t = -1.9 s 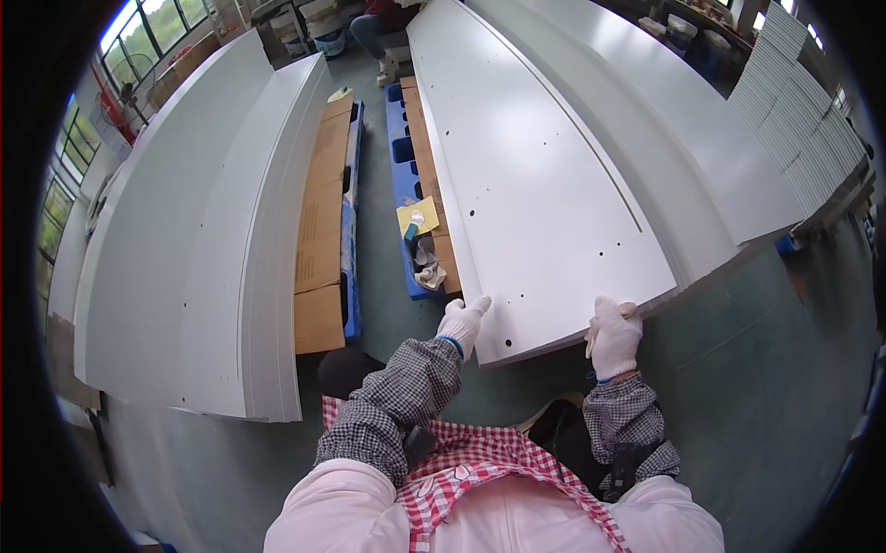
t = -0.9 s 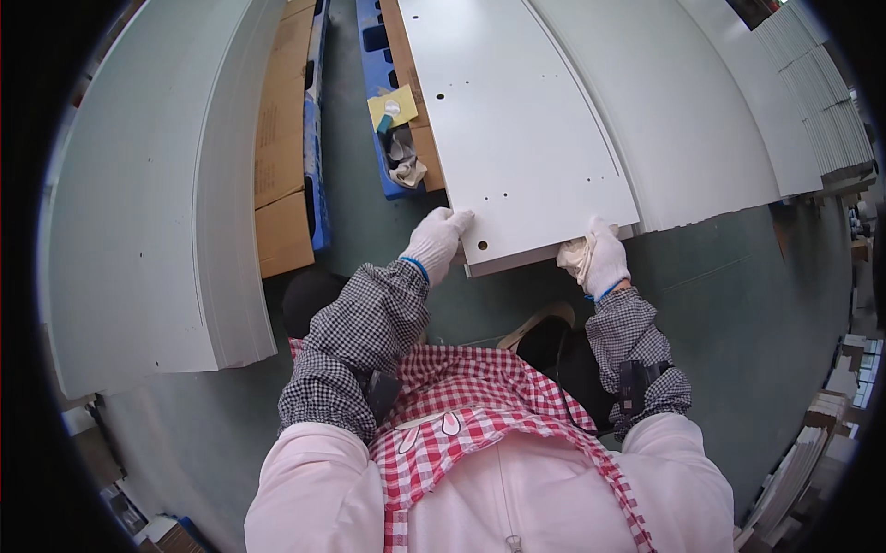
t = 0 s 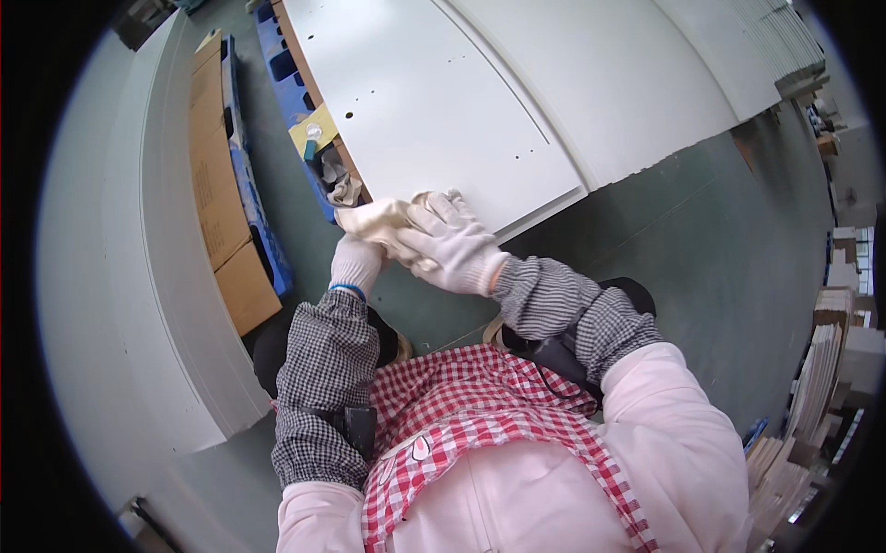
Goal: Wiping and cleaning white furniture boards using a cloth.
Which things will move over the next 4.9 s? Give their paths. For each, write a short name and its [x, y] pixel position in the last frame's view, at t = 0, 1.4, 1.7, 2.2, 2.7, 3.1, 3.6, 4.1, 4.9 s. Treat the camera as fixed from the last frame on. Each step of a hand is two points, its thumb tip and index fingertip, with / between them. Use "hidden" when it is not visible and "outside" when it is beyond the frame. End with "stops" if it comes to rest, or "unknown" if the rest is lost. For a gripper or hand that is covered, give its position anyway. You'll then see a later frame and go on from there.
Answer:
long white board with drilled holes: [408, 83] [437, 68] [437, 68] [437, 68] [437, 68] [437, 68] [433, 62] [404, 56] [347, 34]
beige wiping cloth: [381, 224] outside [337, 28] [479, 104] [446, 188] [543, 152] [578, 139] [566, 146] [523, 167]
left hand: [388, 243]/[375, 245] [464, 264]/[456, 229] [464, 256]/[456, 221] [445, 254]/[438, 223] [423, 207]/[400, 187] [465, 271]/[428, 199] [462, 269]/[429, 202] [412, 232]/[379, 226] [309, 246]/[307, 224]
right hand: [416, 259]/[407, 220] outside [346, 39]/[347, 28] [492, 139]/[488, 111] [474, 229]/[474, 195] [530, 188]/[550, 164] [557, 174]/[582, 165] [552, 163]/[558, 169] [511, 164]/[508, 167]

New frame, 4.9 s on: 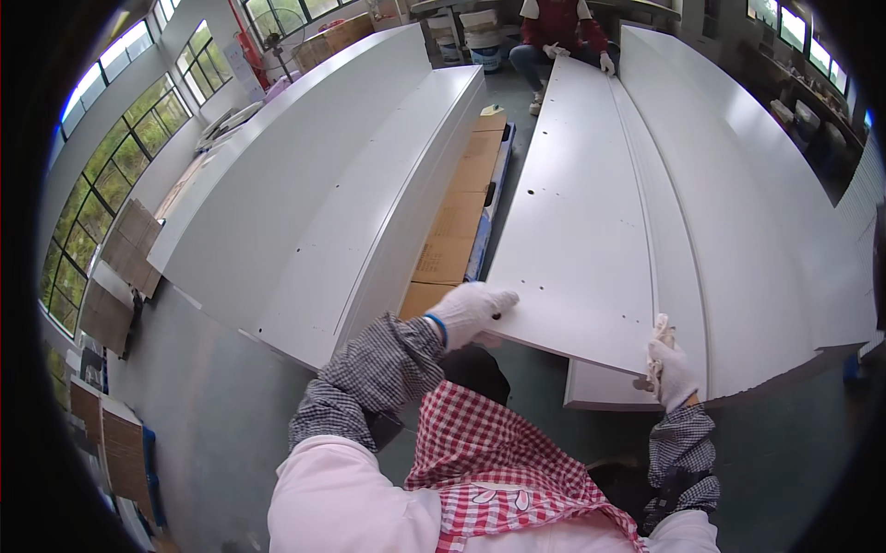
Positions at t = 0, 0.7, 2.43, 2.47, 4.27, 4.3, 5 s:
long white board with drilled holes: [581, 187] [486, 168] [365, 219] [365, 218] [358, 197] [359, 196] [408, 170]
beige wiping cloth: [660, 346] [539, 324] [386, 356] [387, 355] [400, 350] [401, 350] [484, 283]
left hand: [508, 318]/[511, 305] [362, 270]/[366, 276] [372, 335]/[348, 306] [376, 338]/[352, 308] [355, 327]/[328, 308] [356, 326]/[328, 308] [360, 311]/[335, 295]
right hand: [654, 340]/[651, 342] [520, 321]/[523, 316] [372, 372]/[385, 360] [373, 372]/[387, 360] [387, 371]/[397, 355] [387, 370]/[398, 354] [476, 288]/[476, 276]

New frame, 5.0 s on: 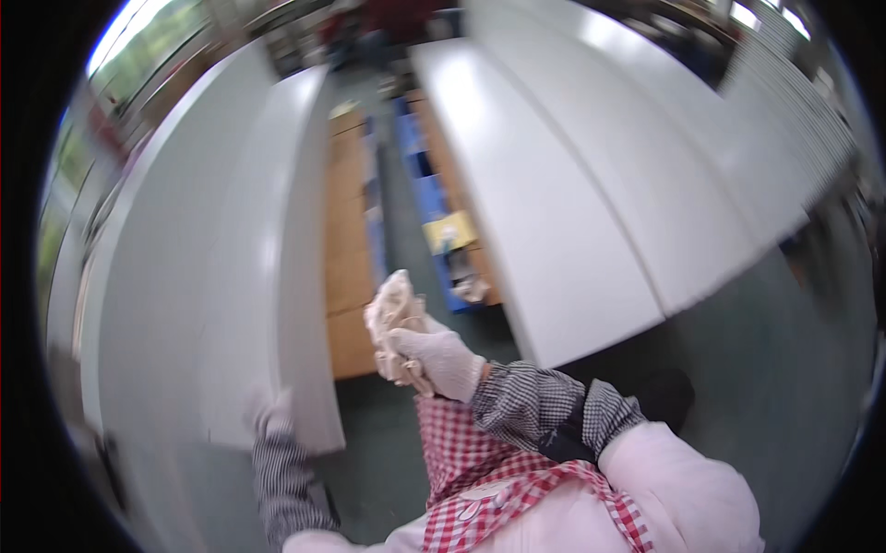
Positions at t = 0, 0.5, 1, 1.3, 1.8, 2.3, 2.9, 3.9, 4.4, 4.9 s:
beige wiping cloth: [395, 321] [606, 314] [598, 335] [585, 337] [663, 301] [745, 353] [629, 342] [567, 247] [546, 160] [449, 170]
left hand: [288, 390]/[256, 386] [521, 245]/[514, 227] [527, 342]/[528, 303] [519, 333]/[515, 297] [520, 318]/[509, 296] [507, 303]/[500, 292] [503, 316]/[502, 307] [546, 354]/[530, 334] [531, 344]/[514, 329] [526, 339]/[513, 319]
right hand: [390, 331]/[383, 317] [586, 318]/[581, 310] [591, 331]/[597, 314] [575, 338]/[577, 324] [651, 299]/[651, 306] [739, 367]/[728, 366] [647, 323]/[620, 339] [571, 265]/[578, 245] [549, 176]/[548, 159] [464, 197]/[456, 185]

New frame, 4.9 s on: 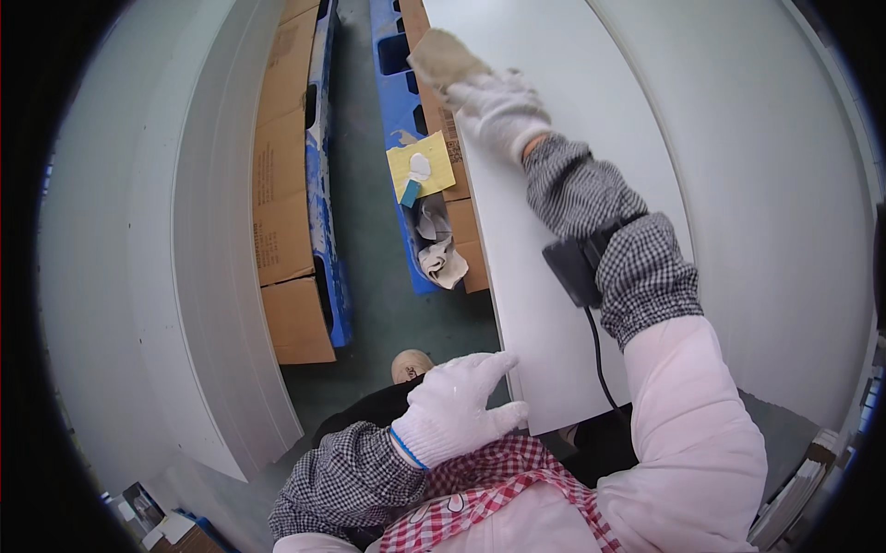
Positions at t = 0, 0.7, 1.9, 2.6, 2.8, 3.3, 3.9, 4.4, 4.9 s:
long white board with drilled holes: [561, 90] [561, 90] [561, 90] [595, 191] [550, 158] [560, 211] [707, 215] [611, 177] [568, 209]
beige wiping cloth: [447, 62] [667, 303] [560, 368] [671, 289] [654, 295] [616, 347] [640, 380] [655, 402] [628, 391]
left hand: [520, 408]/[509, 355] [537, 406]/[521, 327] [524, 403]/[533, 358] [521, 370]/[473, 315] [477, 335]/[466, 327] [475, 411]/[496, 359] [584, 348]/[562, 322] [512, 309]/[490, 303] [494, 301]/[495, 307]
right hand: [468, 110]/[457, 86] [652, 344]/[668, 315] [563, 405]/[568, 378] [650, 324]/[671, 303] [622, 339]/[645, 312] [589, 400]/[617, 358] [709, 397]/[712, 388] [688, 361]/[670, 358] [657, 346]/[638, 358]

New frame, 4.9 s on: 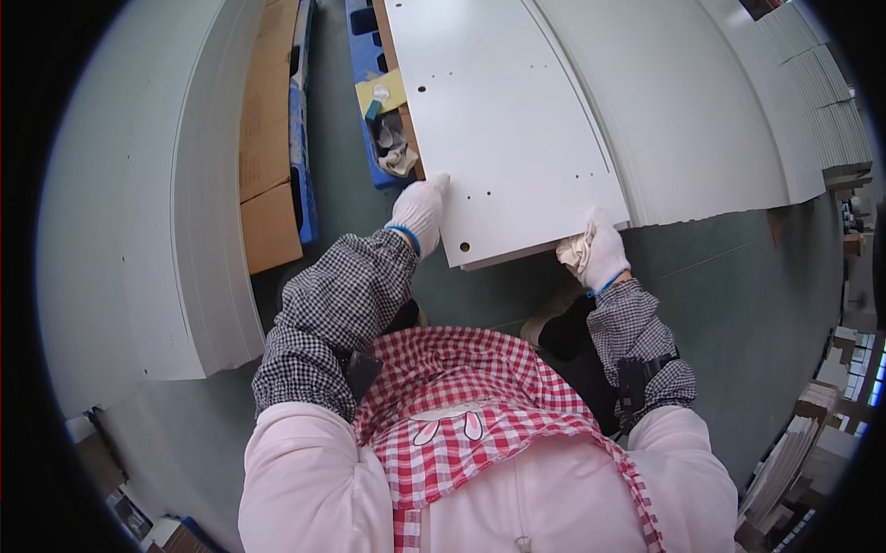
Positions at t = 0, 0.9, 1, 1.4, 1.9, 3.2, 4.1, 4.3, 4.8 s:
long white board with drilled holes: [485, 83] [483, 75] [482, 82] [494, 82] [457, 20] [457, 20] [457, 20] [457, 20] [477, 74]
beige wiping cloth: [574, 254] [471, 155] [438, 192] [564, 166] [599, 168] [521, 11] [588, 140] [529, 177] [580, 252]
left hand: [438, 175]/[441, 193] [419, 210]/[412, 218] [415, 219]/[407, 217] [437, 206]/[421, 206] [475, 251]/[465, 237] [500, 274]/[478, 282] [497, 238]/[474, 237] [470, 211]/[448, 208] [437, 217]/[415, 214]
right hand: [591, 207]/[575, 217] [461, 225]/[464, 190] [450, 265]/[447, 238] [535, 221]/[551, 205] [562, 199]/[583, 186] [492, 32]/[514, 20] [555, 181]/[576, 162] [526, 225]/[531, 210] [579, 267]/[590, 263]

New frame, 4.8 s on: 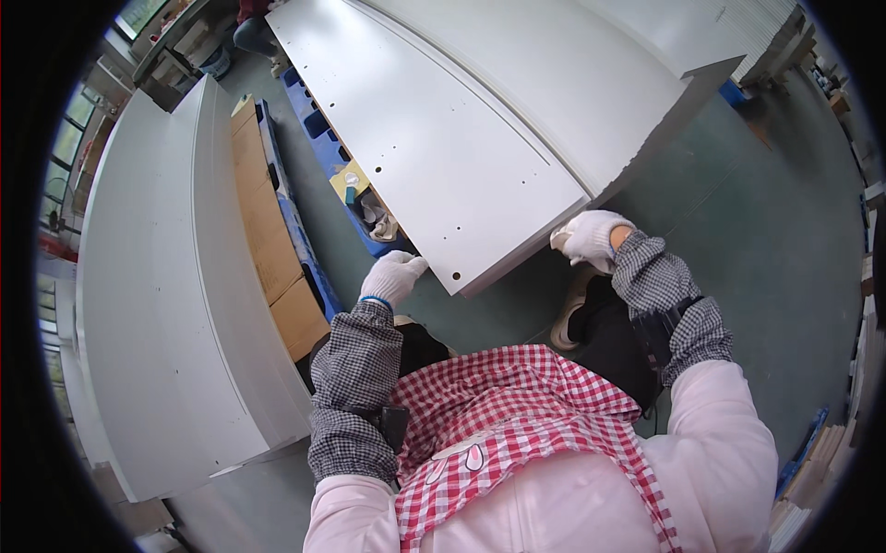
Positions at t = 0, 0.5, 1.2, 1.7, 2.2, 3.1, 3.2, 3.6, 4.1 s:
long white board with drilled holes: [415, 131] [404, 102] [368, 99] [304, 107] [206, 198] [192, 303] [189, 309] [192, 339] [188, 341]
beige wiping cloth: [562, 241] [570, 235] [545, 234] [508, 251] [329, 384] [331, 442] [330, 443] [342, 447] [339, 435]
left hand: [424, 259]/[411, 265] [446, 262]/[445, 277] [401, 256]/[406, 267] [271, 277]/[290, 286] [197, 364]/[214, 377] [233, 423]/[233, 435] [237, 425]/[235, 433] [277, 394]/[245, 380] [272, 411]/[240, 403]
right hand: [565, 254]/[578, 247] [567, 209]/[581, 193] [544, 190]/[544, 206] [500, 165]/[494, 191] [306, 331]/[317, 349] [300, 415]/[327, 416] [299, 418]/[325, 419] [312, 437]/[314, 415] [315, 425]/[315, 406]

